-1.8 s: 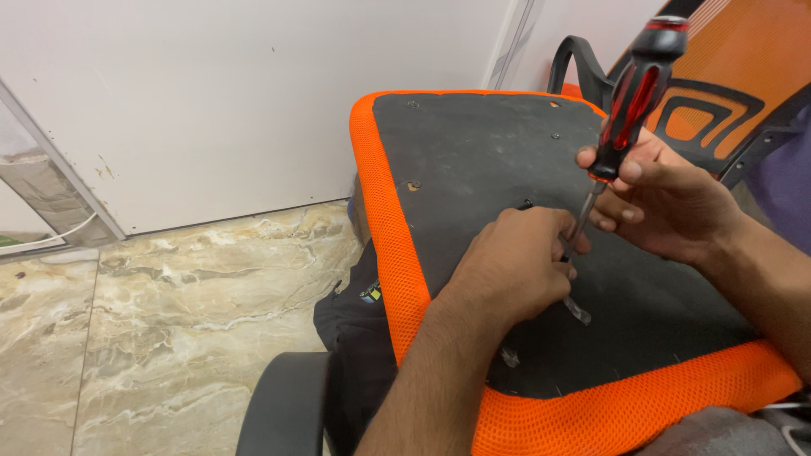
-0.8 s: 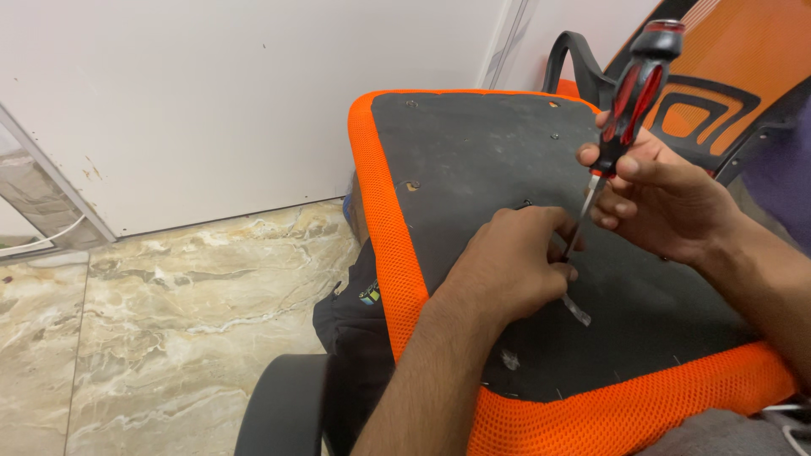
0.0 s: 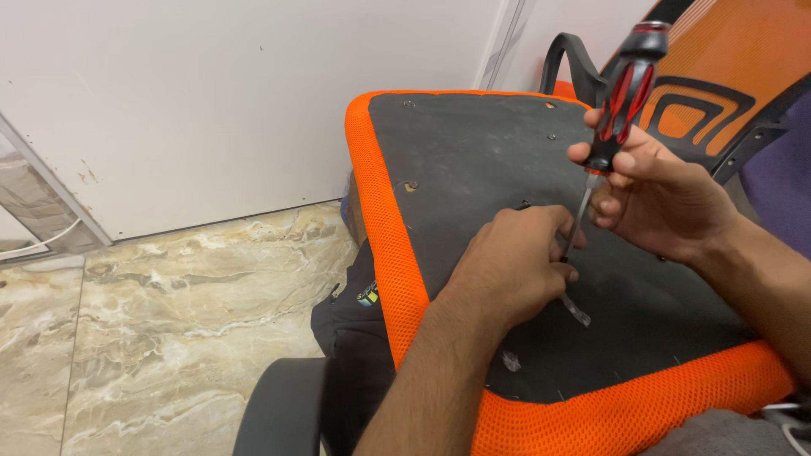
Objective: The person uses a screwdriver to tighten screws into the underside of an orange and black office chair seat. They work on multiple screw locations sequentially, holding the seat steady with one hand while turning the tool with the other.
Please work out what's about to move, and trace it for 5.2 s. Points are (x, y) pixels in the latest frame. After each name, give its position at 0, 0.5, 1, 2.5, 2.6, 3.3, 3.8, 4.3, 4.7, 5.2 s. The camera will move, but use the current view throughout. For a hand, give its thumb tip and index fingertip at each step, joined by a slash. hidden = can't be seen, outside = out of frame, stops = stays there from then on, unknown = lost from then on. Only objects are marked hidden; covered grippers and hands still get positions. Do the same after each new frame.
red and black screwdriver: (607, 144) (623, 145) (624, 140) (618, 139) (625, 142) (628, 136) (631, 141) (598, 144) (583, 141) (575, 142)
orange and black chair seat: (542, 246) (544, 245) (544, 241) (549, 243) (549, 244) (553, 239) (557, 242) (532, 240) (517, 238) (507, 235)
left hand: (572, 280)/(574, 248) (577, 280)/(576, 239) (578, 278)/(572, 238) (576, 273)/(578, 246) (576, 275)/(580, 246) (578, 268)/(587, 240) (585, 270)/(587, 253) (557, 273)/(551, 248) (541, 272)/(546, 242) (531, 268)/(542, 238)
right hand: (621, 157)/(594, 127) (638, 162)/(608, 127) (637, 152)/(606, 118) (638, 151)/(615, 129) (639, 155)/(609, 129) (651, 148)/(618, 119) (646, 149)/(617, 123) (616, 160)/(586, 130) (594, 153)/(570, 124) (591, 157)/(562, 130)

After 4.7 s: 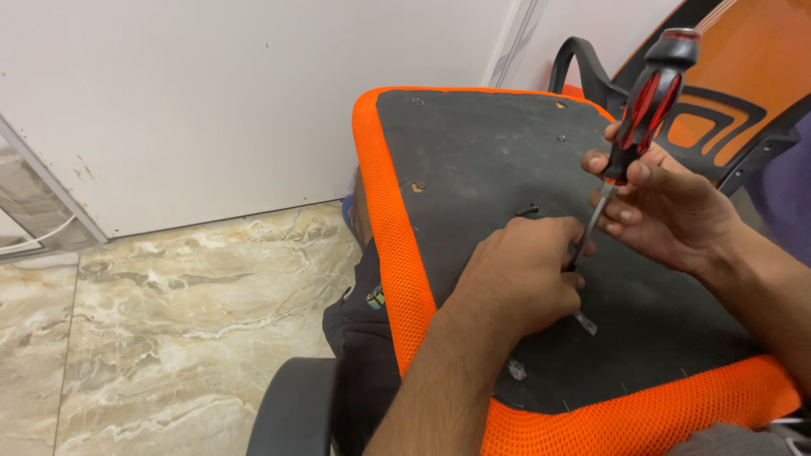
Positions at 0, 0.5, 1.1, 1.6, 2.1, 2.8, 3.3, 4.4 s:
red and black screwdriver: (625, 153) (615, 154) (597, 150) (585, 145) (593, 152) (585, 151) (596, 157) (515, 188)
orange and black chair seat: (550, 251) (540, 247) (530, 240) (529, 239) (520, 241) (521, 243) (511, 247) (467, 304)
left hand: (575, 287)/(581, 257) (566, 283)/(577, 252) (557, 282)/(562, 252) (559, 278)/(554, 252) (551, 284)/(546, 254) (546, 276)/(554, 252) (541, 289)/(547, 259) (503, 337)/(502, 305)
right hand: (637, 167)/(610, 135) (633, 170)/(601, 141) (623, 164)/(588, 135) (606, 166)/(574, 134) (609, 171)/(573, 138) (614, 166)/(573, 140) (602, 171)/(567, 140) (541, 206)/(495, 166)

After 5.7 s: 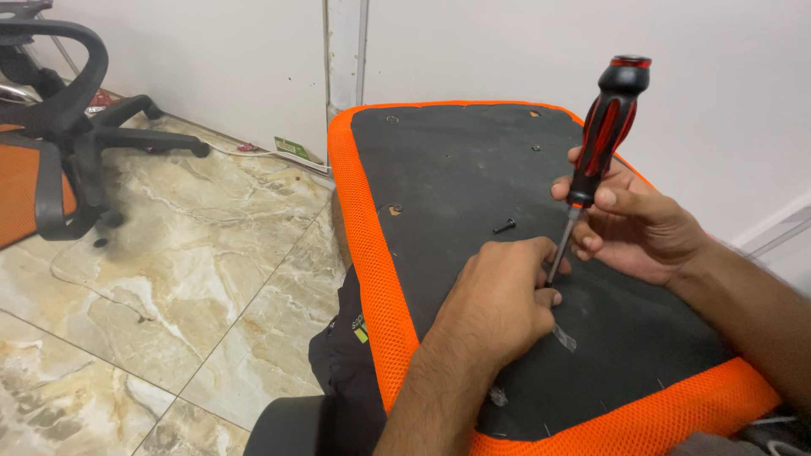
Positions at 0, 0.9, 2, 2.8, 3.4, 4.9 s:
red and black screwdriver: (588, 175) (555, 163) (602, 163) (611, 163) (594, 161) (610, 151)
orange and black chair seat: (526, 266) (511, 255) (540, 259) (549, 266) stops
left hand: (554, 300)/(557, 275) (541, 288)/(532, 260) (572, 298)/(560, 266) (579, 306)/(547, 286) (579, 308)/(550, 296) (593, 300)/(562, 279)
right hand: (604, 193)/(570, 155) (571, 175)/(544, 141) (614, 177)/(584, 140) (623, 174)/(592, 140) (627, 175)/(586, 142) (637, 170)/(602, 139)

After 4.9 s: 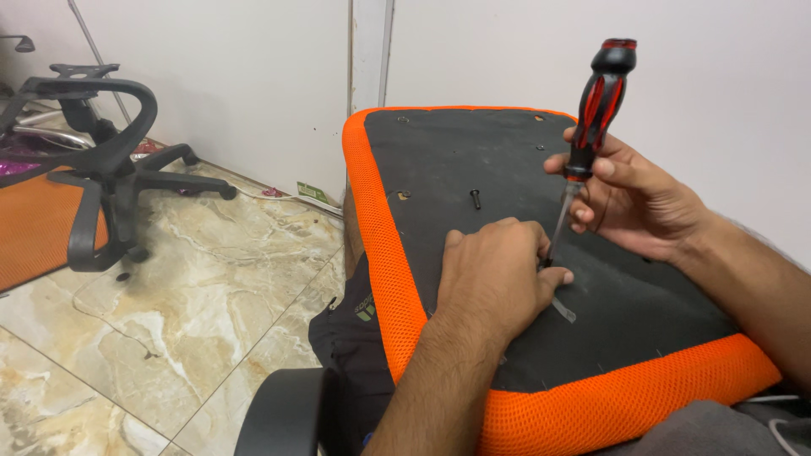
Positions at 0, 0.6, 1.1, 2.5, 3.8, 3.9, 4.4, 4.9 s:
red and black screwdriver: (582, 155) (580, 154) (586, 158) (596, 156) (588, 160) (589, 158) (590, 155) (600, 154)
right hand: (604, 169)/(576, 145) (593, 164)/(568, 141) (595, 172)/(573, 146) (604, 177)/(582, 155) (611, 159)/(576, 151) (609, 159)/(577, 151) (600, 163)/(569, 163) (608, 170)/(590, 152)

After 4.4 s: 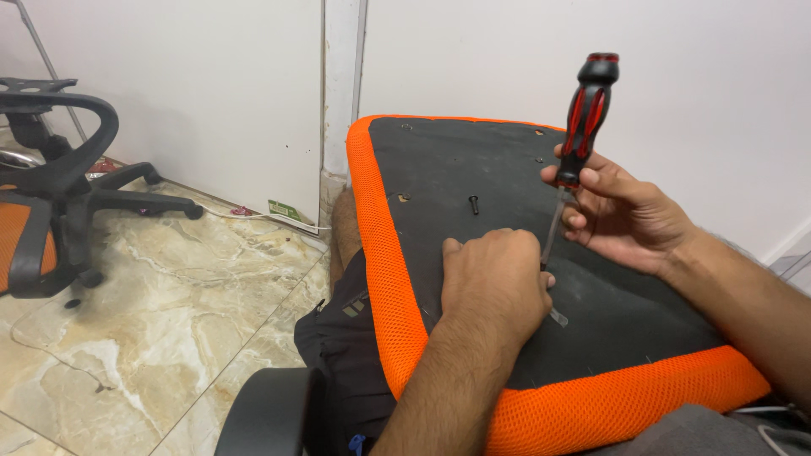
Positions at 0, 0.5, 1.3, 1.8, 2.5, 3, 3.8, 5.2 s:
left hand: (546, 288)/(526, 282) (549, 285)/(538, 278) (549, 282)/(544, 264) (547, 283)/(542, 258) (550, 284)/(542, 250) (542, 284)/(545, 255) (549, 282)/(537, 258) (546, 283)/(533, 267)
right hand: (582, 171)/(551, 171) (590, 178)/(571, 160) (594, 179)/(571, 152) (598, 177)/(566, 157) (587, 175)/(560, 156) (597, 173)/(567, 158) (606, 173)/(571, 155) (593, 174)/(558, 156)

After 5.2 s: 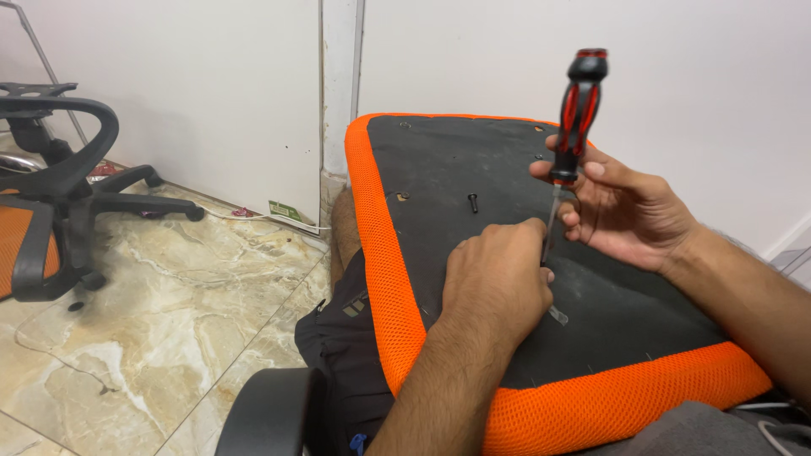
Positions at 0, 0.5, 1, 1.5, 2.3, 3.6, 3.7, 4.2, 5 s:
orange and black chair seat: (526, 256) (520, 257) (521, 258) (525, 258) (527, 259) (553, 263) stops
left hand: (547, 281)/(534, 265) (542, 283)/(532, 260) (543, 285)/(532, 270) (550, 280)/(539, 262) (555, 271)/(546, 264) (555, 272)/(549, 262) (554, 270)/(549, 263) stops
right hand: (594, 170)/(558, 152) (594, 171)/(558, 152) (593, 173)/(562, 155) (592, 172)/(563, 152) (622, 141)/(564, 149) (595, 79)/(610, 26) (596, 86)/(610, 28) (582, 83)/(609, 7) (583, 84)/(602, 23)

